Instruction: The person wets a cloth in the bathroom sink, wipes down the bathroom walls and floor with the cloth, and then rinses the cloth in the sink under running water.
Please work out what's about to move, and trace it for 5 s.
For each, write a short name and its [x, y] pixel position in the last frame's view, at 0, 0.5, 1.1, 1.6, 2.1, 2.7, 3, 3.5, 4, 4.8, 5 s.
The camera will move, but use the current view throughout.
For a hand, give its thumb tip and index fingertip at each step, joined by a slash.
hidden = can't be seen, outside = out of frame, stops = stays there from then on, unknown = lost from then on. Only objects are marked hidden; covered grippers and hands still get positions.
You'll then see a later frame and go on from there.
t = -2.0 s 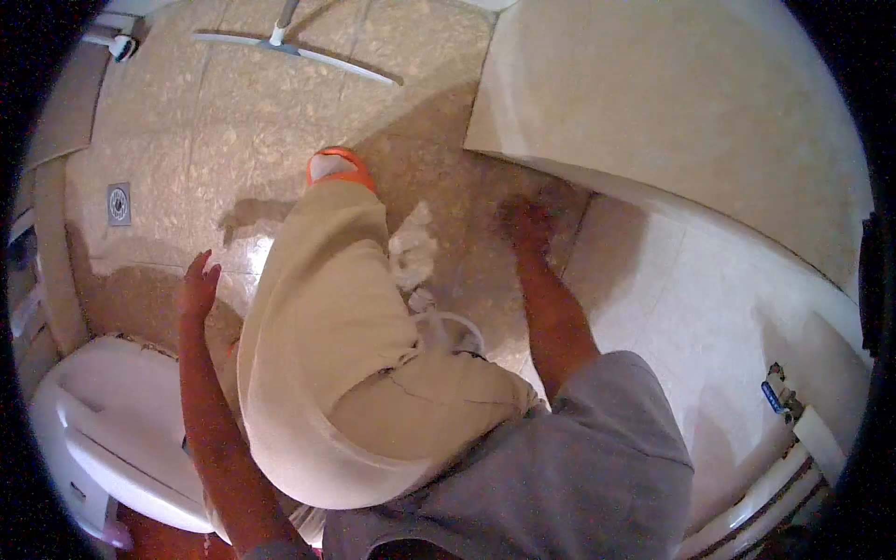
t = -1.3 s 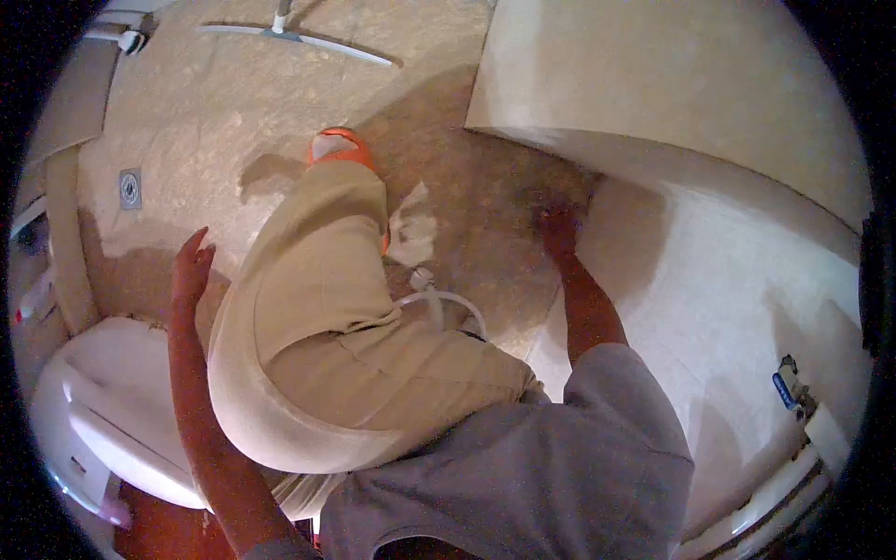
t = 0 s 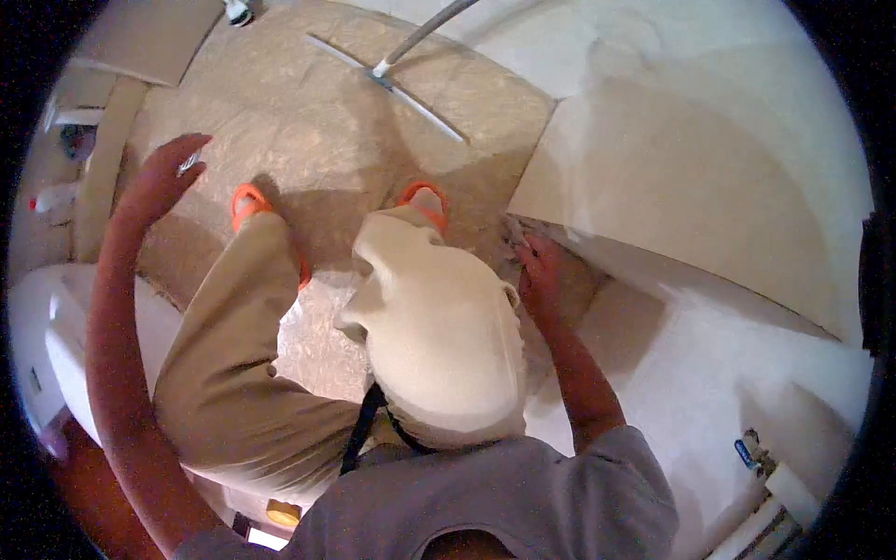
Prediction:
gray cleaning cloth: [519, 241] [753, 157] [532, 197] [775, 180] [794, 134] [841, 352] [735, 315] [539, 309] [535, 358] [541, 367] [553, 337]
left hand: [196, 168]/[204, 139] [248, 43]/[266, 21] [362, 39]/[390, 27] [439, 45]/[464, 36] [497, 128]/[525, 109] [457, 70]/[481, 56] [628, 137]/[678, 71] [668, 246]/[701, 176] [663, 228]/[663, 203] [670, 240]/[679, 209] [667, 244]/[674, 218]
right hand: [525, 259]/[519, 242] [748, 206]/[759, 176] [514, 217]/[525, 200] [760, 202]/[770, 193] [775, 151]/[812, 139] [823, 393]/[825, 388] [696, 267]/[727, 281] [532, 311]/[542, 312] [527, 343]/[524, 349] [526, 355]/[539, 367] [544, 314]/[556, 336]

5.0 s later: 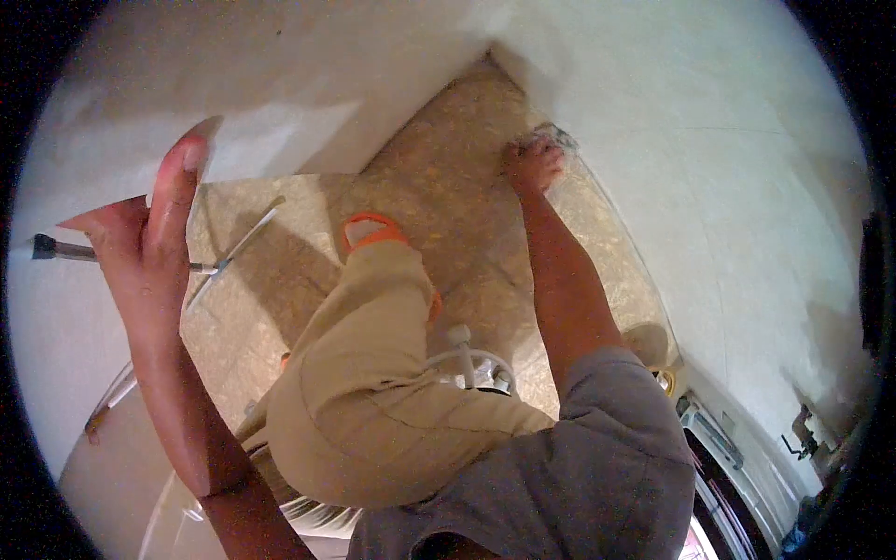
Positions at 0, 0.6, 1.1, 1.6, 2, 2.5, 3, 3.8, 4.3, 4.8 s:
gray cleaning cloth: [546, 143] [438, 256] [599, 217] [532, 302] [573, 315] hidden [653, 185] [765, 352] [767, 366] [726, 343]
left hand: [191, 148]/[165, 137] [193, 143]/[146, 141] [177, 143]/[152, 111] [164, 151]/[143, 142] [173, 134]/[93, 124] unknown
right hand: [510, 143]/[547, 137] [451, 287]/[443, 267] [563, 215]/[581, 206] [522, 330]/[514, 306] [581, 318]/[581, 303] unknown

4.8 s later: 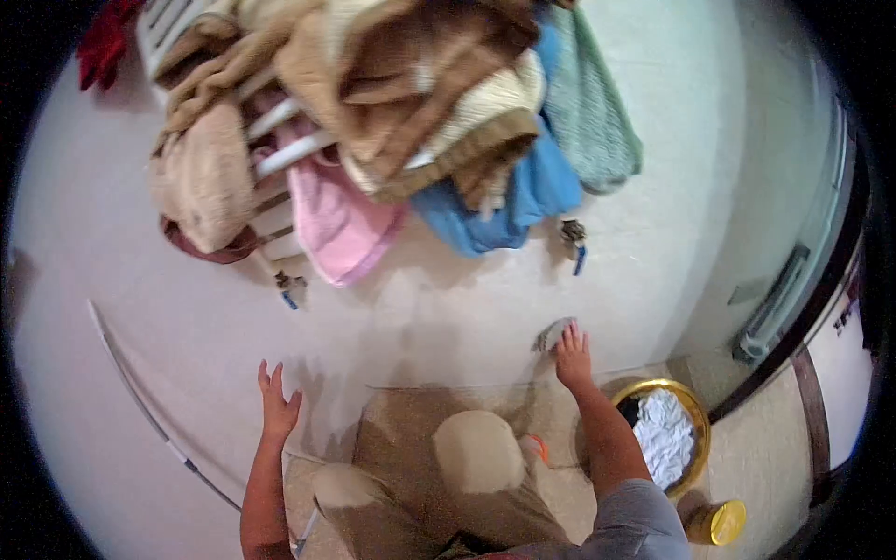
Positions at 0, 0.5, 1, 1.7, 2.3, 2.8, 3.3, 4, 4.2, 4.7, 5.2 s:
gray cleaning cloth: [556, 335] [660, 245] [594, 319] [595, 313] [608, 333] [631, 345] [566, 367] [627, 270] [566, 308] [567, 417] [661, 541]
left hand: [297, 395]/[281, 364] [433, 340]/[439, 304] [459, 301]/[476, 268] [462, 284]/[481, 252] [462, 276]/[483, 249] [470, 278]/[490, 252] [472, 278]/[490, 251] [461, 276]/[486, 250] [468, 279]/[490, 252] [462, 275]/[481, 252] [472, 274]/[488, 253]
right hand: [561, 357]/[563, 339] [639, 250]/[665, 242] [570, 319]/[599, 317] [570, 292]/[591, 303] [598, 316]/[608, 330] [643, 331]/[630, 334] [586, 356]/[570, 357] [574, 268]/[600, 254] [525, 337]/[535, 314] [548, 438]/[556, 433] [638, 557]/[650, 548]

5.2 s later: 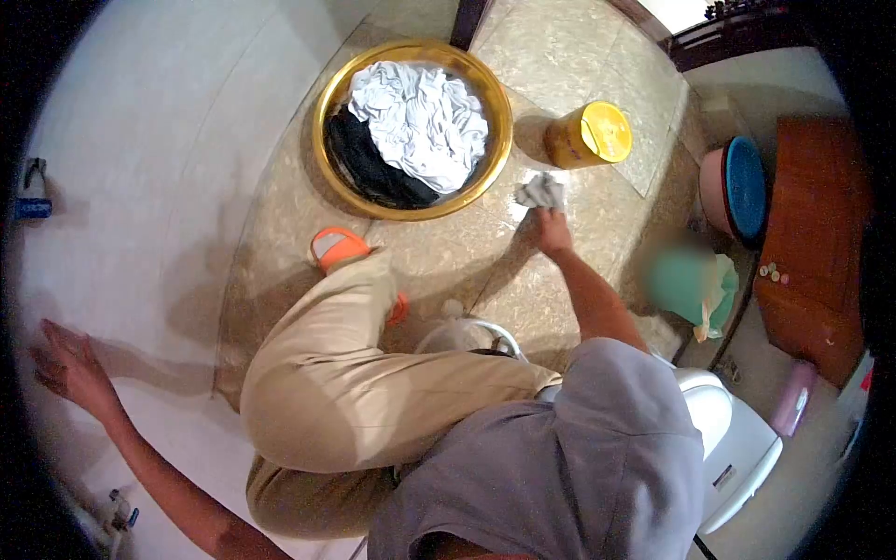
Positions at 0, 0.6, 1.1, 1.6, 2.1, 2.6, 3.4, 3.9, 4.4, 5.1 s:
gray cleaning cloth: [540, 195] [434, 259] [600, 260] [486, 210] [574, 274] [566, 243] [596, 248] [614, 173] [636, 225] [544, 140]
yellow lidded canister: [589, 136] [589, 136] [589, 136] [589, 136] [589, 136] [589, 136] [589, 136] [589, 136] [585, 137] [565, 54]
left hand: [71, 332]/[45, 319] [114, 360]/[86, 336] [126, 394]/[102, 374] [127, 412]/[105, 393] [108, 342]/[85, 320] [207, 106]/[206, 42] outside [551, 31]/[575, 1] [593, 148]/[626, 122] [565, 62]/[598, 38]
right hand: [537, 226]/[539, 209] [437, 298]/[432, 278] [579, 255]/[582, 250] [473, 228]/[481, 211] [567, 251]/[565, 242] [583, 231]/[589, 221] [581, 262]/[592, 246] [593, 172]/[611, 164] [623, 231]/[637, 221] [542, 167]/[539, 146]

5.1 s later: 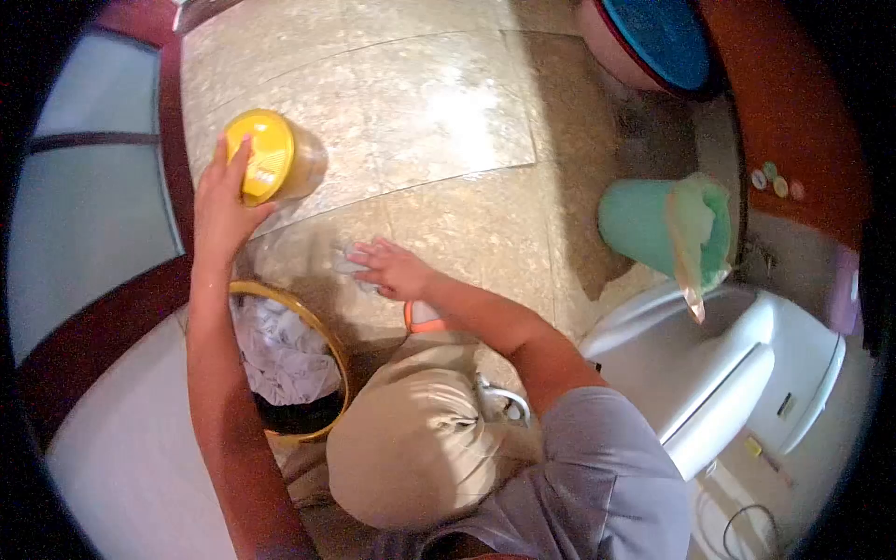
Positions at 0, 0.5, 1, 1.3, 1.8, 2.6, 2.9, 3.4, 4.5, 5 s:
gray cleaning cloth: [356, 260] [583, 191] [367, 237] [565, 259] [598, 268] [538, 282] [569, 287] [499, 261] stops
green trash bin with liner: [669, 230] [669, 230] [669, 230] [669, 230] [669, 230] [669, 230] [669, 230] [669, 230] [594, 123] [543, 72]
left hand: [264, 208]/[248, 134] [267, 205]/[253, 131] [265, 204]/[251, 132] [248, 227]/[239, 170] [205, 342]/[194, 307] [187, 361]/[176, 327] [213, 360]/[208, 325] [188, 445]/[169, 417] [241, 490]/[214, 471] [248, 255]/[241, 204]
right hand: [380, 286]/[356, 274] [568, 173]/[590, 169] [384, 268]/[360, 251] [557, 266]/[559, 253] [591, 253]/[612, 254] [531, 311]/[540, 286] [552, 284]/[577, 275] [620, 249]/[615, 245] [621, 155]/[620, 145] [523, 253]/[520, 229]

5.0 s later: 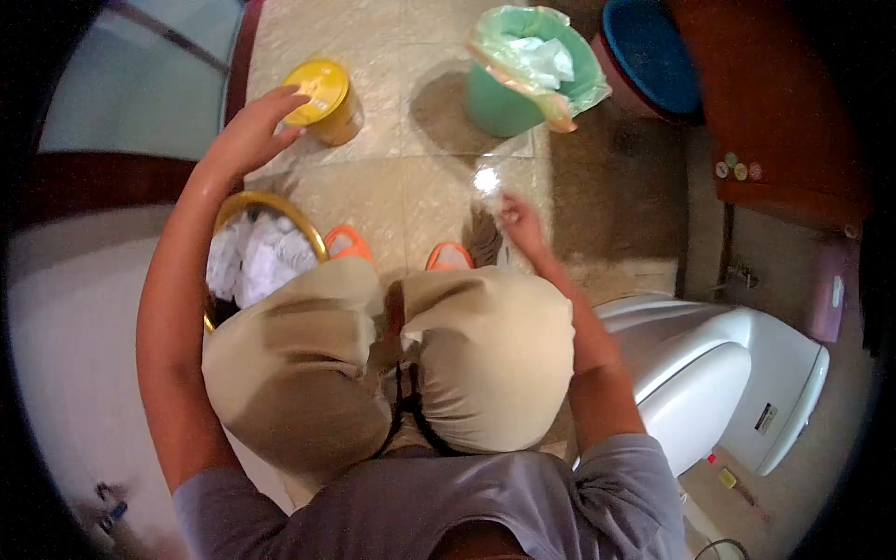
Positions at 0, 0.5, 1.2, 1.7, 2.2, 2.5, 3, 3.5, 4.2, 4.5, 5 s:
gray cleaning cloth: [489, 235] [533, 245] [583, 258] [605, 240] [527, 158] [621, 261] [649, 259] [628, 171] [670, 240] [669, 186] [628, 145]
green trash bin with liner: [529, 73] [529, 73] [529, 73] [525, 67] [483, 29] stops
left hand: [293, 131]/[302, 98] [275, 106]/[287, 75] [518, 55]/[501, 1] [488, 42]/[489, 22] [436, 6]/outside [438, 10]/outside [478, 137]/[503, 125] [484, 151]/[506, 124] stops
right hand: [501, 214]/[502, 195] [514, 299]/[529, 274] [575, 245]/[596, 245] [616, 223]/[630, 235] [536, 171]/[541, 149] [623, 246]/[635, 244] [652, 238]/[659, 244] [626, 159]/[635, 152] [671, 226]/[683, 224] [663, 182]/[675, 176] [619, 147]/[631, 133]

